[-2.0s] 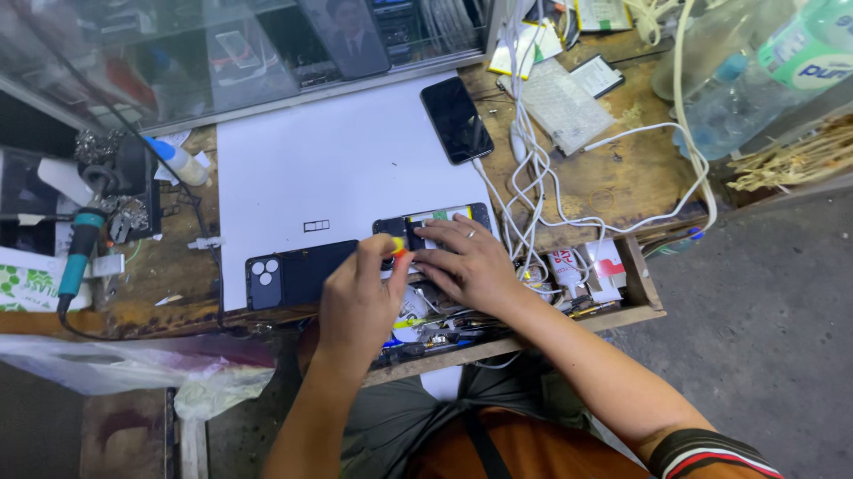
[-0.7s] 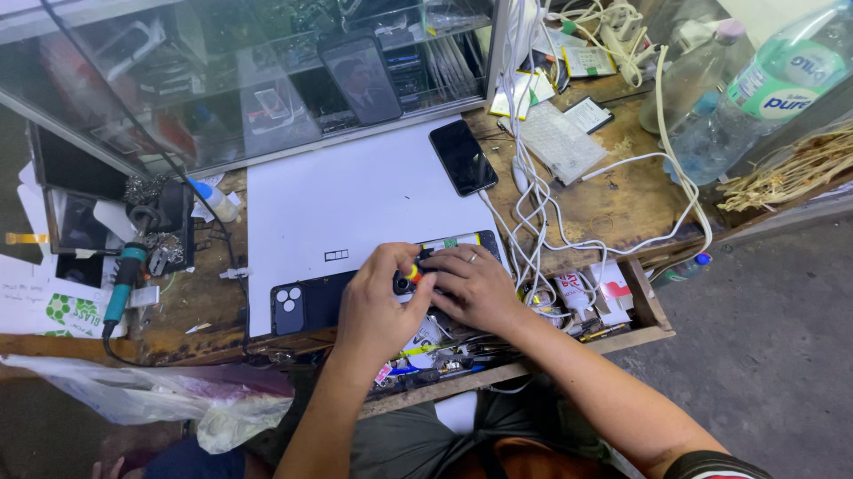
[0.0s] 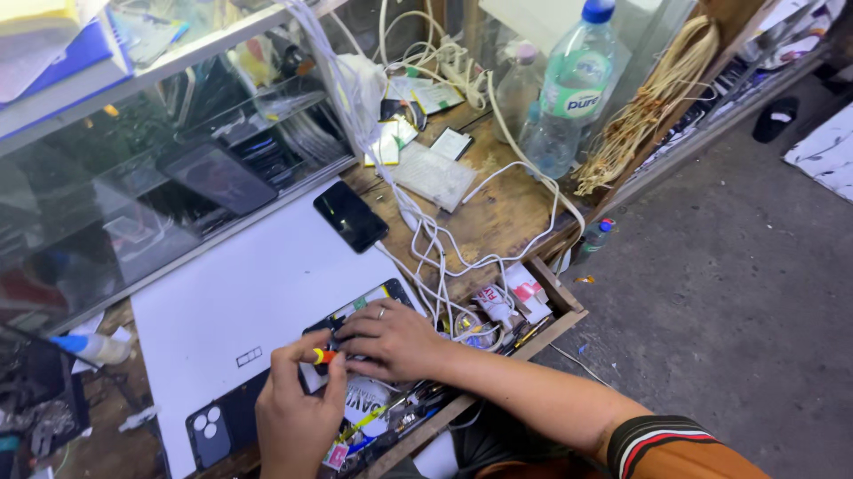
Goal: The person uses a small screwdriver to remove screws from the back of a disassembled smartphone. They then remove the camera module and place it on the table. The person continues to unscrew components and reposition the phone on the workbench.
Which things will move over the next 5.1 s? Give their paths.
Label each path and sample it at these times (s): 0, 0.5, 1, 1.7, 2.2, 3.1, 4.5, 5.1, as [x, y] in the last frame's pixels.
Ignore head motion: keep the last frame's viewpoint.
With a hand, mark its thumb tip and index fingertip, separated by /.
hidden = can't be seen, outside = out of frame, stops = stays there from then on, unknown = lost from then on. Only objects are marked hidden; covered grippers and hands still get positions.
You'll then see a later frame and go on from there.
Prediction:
orange and yellow screwdriver: [324, 357] [322, 353] [304, 348] [307, 337] [318, 340] [308, 342] [293, 327] [298, 318]
left hand: [338, 352]/[307, 348] [342, 353]/[308, 349] [326, 344]/[285, 349] [326, 335]/[289, 335] [329, 334]/[301, 332] [321, 334]/[291, 332] [313, 320]/[271, 326] [317, 311]/[285, 310]

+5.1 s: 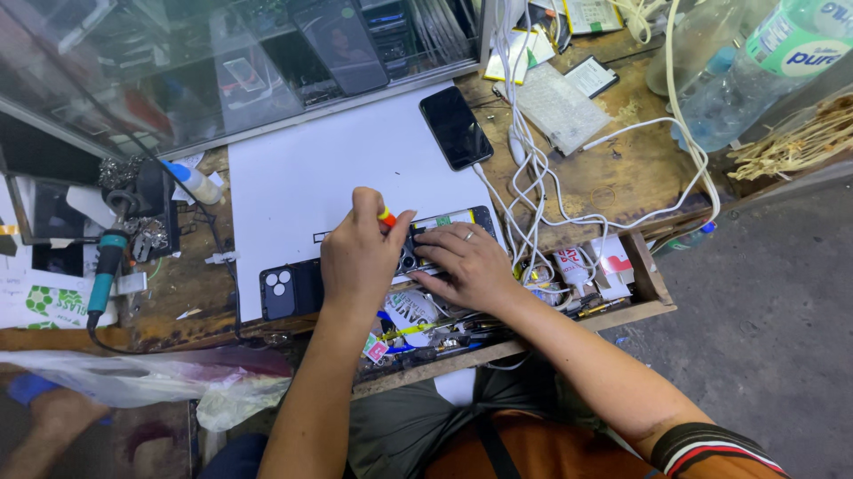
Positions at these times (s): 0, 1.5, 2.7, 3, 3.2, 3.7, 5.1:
orange and yellow screwdriver: [389, 220] [390, 219] [358, 217] [358, 219] [357, 213] [352, 224] [358, 215]
left hand: [408, 219]/[380, 207] [410, 223]/[378, 204] [375, 217]/[344, 206] [378, 216]/[345, 208] [378, 213]/[348, 204] [374, 214]/[344, 209] [377, 219]/[338, 202]

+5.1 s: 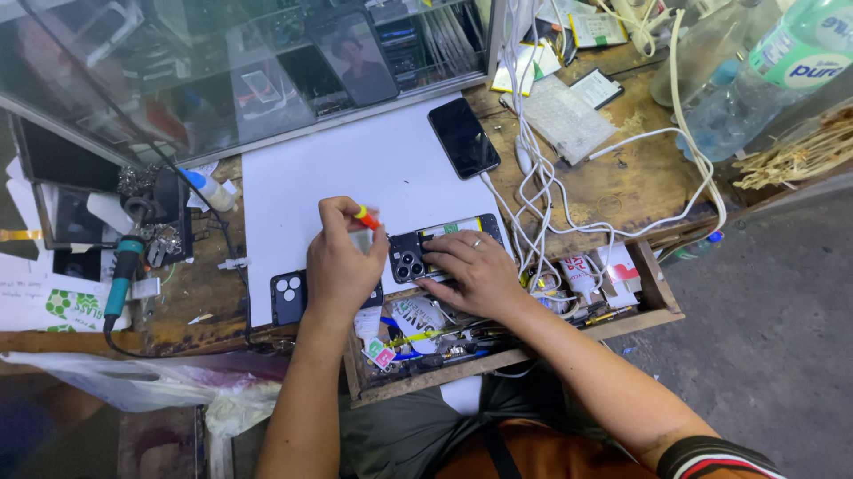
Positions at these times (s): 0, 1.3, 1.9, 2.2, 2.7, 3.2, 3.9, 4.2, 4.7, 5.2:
orange and yellow screwdriver: [369, 221] [379, 235] [371, 238] [381, 230] [366, 230] [376, 248] [392, 252] [383, 252] [384, 258] [379, 252]
left hand: [387, 225]/[351, 207] [396, 227]/[365, 223] [392, 226]/[362, 220] [393, 232]/[367, 217] [386, 231]/[356, 220] [395, 248]/[356, 238] [400, 257]/[375, 242] [402, 255]/[369, 242] [398, 254]/[368, 246] [401, 253]/[373, 249]

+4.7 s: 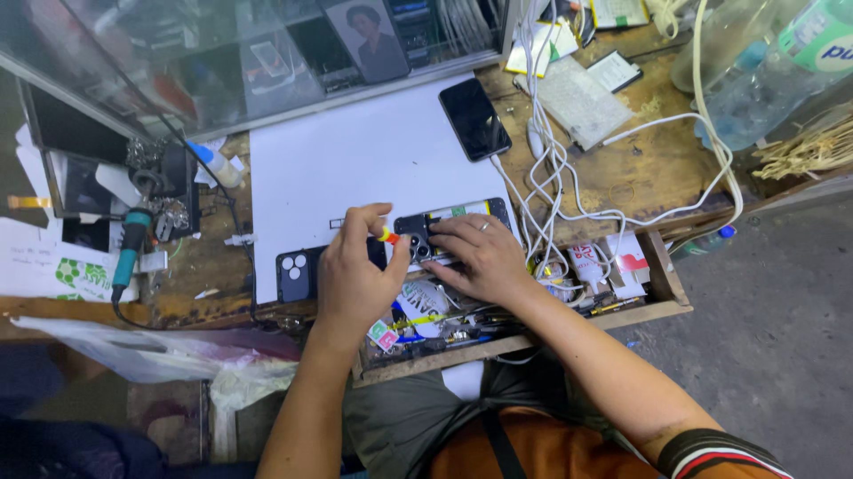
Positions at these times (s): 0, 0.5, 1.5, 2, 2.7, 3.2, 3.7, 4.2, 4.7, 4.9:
orange and yellow screwdriver: [389, 237] [385, 231] [392, 231] [390, 243] [402, 245] [401, 261] [386, 256] [388, 263] [391, 249] [375, 246]
left hand: [404, 233]/[374, 224] [407, 232]/[379, 227] [405, 234]/[372, 221] [409, 246]/[373, 233] [417, 251]/[390, 242] [418, 256]/[396, 249] [403, 248]/[376, 243] [405, 256]/[376, 249] [408, 258]/[377, 233] [400, 246]/[357, 233]

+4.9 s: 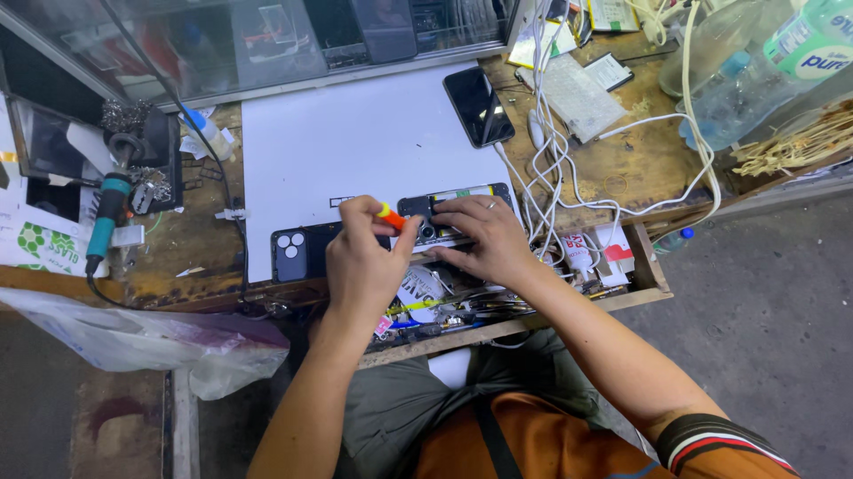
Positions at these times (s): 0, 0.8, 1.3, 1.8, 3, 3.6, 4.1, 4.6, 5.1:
orange and yellow screwdriver: [393, 220] [330, 320] [374, 331] [382, 330] [405, 199] [406, 201] [399, 191] [312, 181] [296, 186]
black camera module cover: [417, 221] [417, 221] [417, 221] [417, 221] [416, 203] [418, 200] [414, 198] [326, 178] [313, 181]
left hand: [417, 222]/[376, 205] [340, 317]/[334, 304] [386, 326]/[373, 317] [391, 328]/[379, 319] [424, 224]/[410, 179] [424, 226]/[410, 175] [419, 228]/[400, 173] [348, 204]/[304, 165] [335, 206]/[291, 167]
right hand: [435, 254]/[436, 220] [492, 209]/[476, 188] [470, 203]/[458, 182] [454, 189]/[450, 177] [411, 185]/[426, 192] [410, 184]/[428, 193] [409, 157]/[426, 185] [441, 204]/[443, 189] [455, 223]/[442, 192]

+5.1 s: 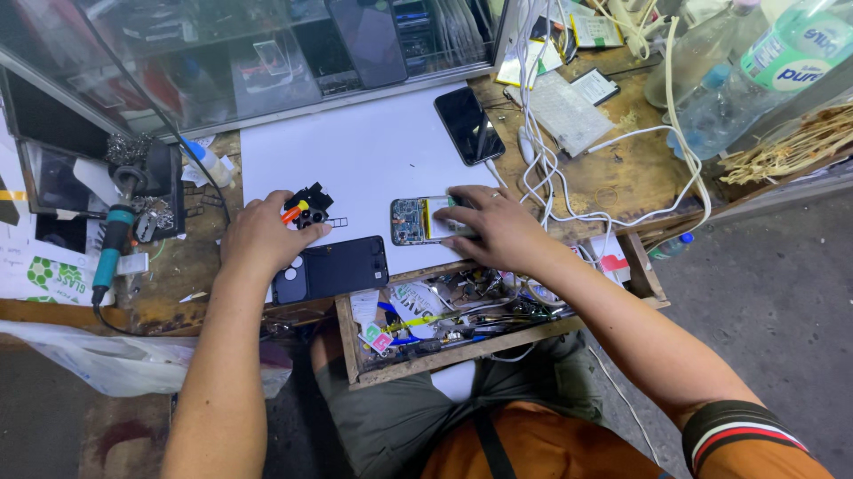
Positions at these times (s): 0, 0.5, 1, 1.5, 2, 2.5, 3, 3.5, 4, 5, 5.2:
orange and yellow screwdriver: [293, 213] [299, 189] [304, 192] [266, 267] [315, 368] [366, 319] [386, 294] [354, 319] [385, 320] [349, 254] [350, 254]
opened smartphone with exposed battery: [445, 218] [435, 204] [440, 210] [440, 210] [440, 210] [440, 210] [440, 210] [440, 210] [440, 210] [433, 202] [432, 202]
black camera module cover: [311, 206] [315, 182] [325, 183] stops
dark phone back cover: [331, 269] [331, 269] [331, 269] [331, 269] [329, 270] [369, 272] [406, 250] stops
left hand: [332, 230]/[288, 194] [335, 209]/[293, 168] [341, 205]/[302, 170] [299, 254]/[277, 239] [328, 357]/[344, 352] [382, 308]/[387, 305] [405, 280]/[409, 281] [334, 302]/[368, 293] [360, 305]/[394, 298] [374, 236]/[368, 234] [375, 234]/[371, 231]
right hand: [448, 243]/[435, 213] [421, 229]/[437, 201] [441, 389]/[419, 351] unknown

